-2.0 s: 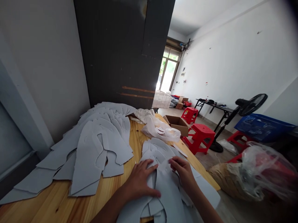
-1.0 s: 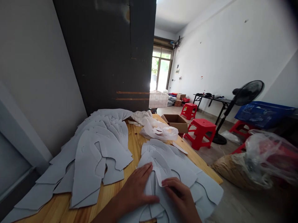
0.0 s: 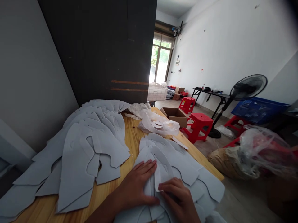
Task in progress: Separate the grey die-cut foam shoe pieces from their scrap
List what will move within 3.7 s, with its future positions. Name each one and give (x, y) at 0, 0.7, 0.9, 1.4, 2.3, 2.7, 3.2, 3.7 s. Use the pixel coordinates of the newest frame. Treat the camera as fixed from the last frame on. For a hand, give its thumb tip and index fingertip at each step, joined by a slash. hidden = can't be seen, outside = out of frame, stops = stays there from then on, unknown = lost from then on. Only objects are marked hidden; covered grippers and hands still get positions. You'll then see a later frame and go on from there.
left hand: (158, 208)/(159, 165) (159, 208)/(162, 170) (159, 209)/(162, 170) (160, 209)/(161, 170) (154, 203)/(161, 169) stops
right hand: (162, 190)/(157, 192) (160, 196)/(155, 197) (161, 197)/(154, 195) (161, 198)/(153, 195) (162, 199)/(156, 202) (161, 203)/(157, 204) (160, 199)/(157, 203) (161, 212)/(154, 202)

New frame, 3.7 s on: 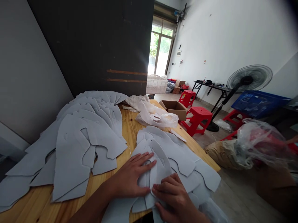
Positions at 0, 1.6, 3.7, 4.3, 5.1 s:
grey foam shoe upper piece: (150, 175) (144, 169) hidden (88, 128) (88, 128)
white U-shaped adhesive strip: (158, 159) (146, 148) hidden (97, 116) (97, 116)
left hand: (150, 192)/(158, 162) (139, 158)/(136, 159) unknown
right hand: (156, 202)/(150, 193) (148, 158)/(149, 154) unknown

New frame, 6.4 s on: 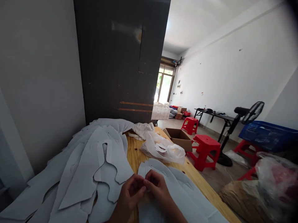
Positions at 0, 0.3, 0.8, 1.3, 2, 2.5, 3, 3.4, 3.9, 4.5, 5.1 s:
tan backing paper: (148, 196) (145, 199) (145, 200) (143, 203) (143, 201) (141, 200) (141, 200) (142, 200) (143, 199) (145, 199) (146, 199)
left hand: (147, 185)/(145, 185) (146, 182)/(144, 186) (144, 181)/(144, 187) (143, 181)/(141, 185) (147, 181)/(143, 188) (146, 181)/(142, 186) (145, 181)/(142, 181) (145, 184)/(142, 180) (145, 184)/(141, 180) (146, 185)/(143, 180) (147, 185)/(144, 180)
right hand: (143, 180)/(147, 185) (144, 181)/(146, 185) (143, 181)/(146, 185) (143, 181)/(145, 186) (143, 183)/(146, 185) (143, 184)/(147, 186) (144, 182)/(147, 186) (144, 185)/(146, 189) (146, 187)/(147, 187) (149, 187)/(148, 189) (149, 186)/(149, 187)

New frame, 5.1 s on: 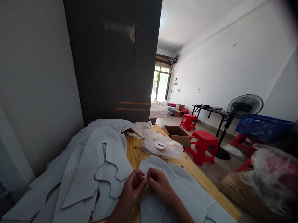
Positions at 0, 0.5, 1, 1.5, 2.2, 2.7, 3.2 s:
white U-shaped adhesive strip: (146, 182) (146, 180) (146, 180) (147, 181) (147, 183) (149, 174) (163, 185)
tan backing paper: (146, 194) (146, 194) (146, 194) (146, 195) (147, 195) (153, 186) hidden
right hand: (149, 182)/(149, 183) (148, 183)/(148, 183) (148, 183)/(148, 184) (149, 185)/(148, 186) (150, 185)/(152, 187) (162, 164)/(164, 167) (168, 160)/(167, 162)

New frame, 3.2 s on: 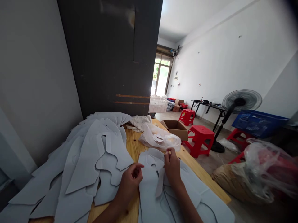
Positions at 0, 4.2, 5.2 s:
white U-shaped adhesive strip: (161, 173) (175, 171) (161, 166)
right hand: (166, 152)/(166, 153) (182, 176)/(179, 176) (165, 177)/(167, 174)

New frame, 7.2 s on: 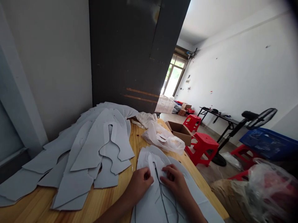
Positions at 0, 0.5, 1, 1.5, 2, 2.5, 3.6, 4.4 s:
right hand: (161, 178)/(160, 172) (161, 174)/(162, 174) (168, 171)/(170, 168) (162, 176)/(164, 174) (161, 176)/(163, 174) (163, 176)/(165, 173) (161, 179)/(163, 174) (161, 181)/(161, 174)

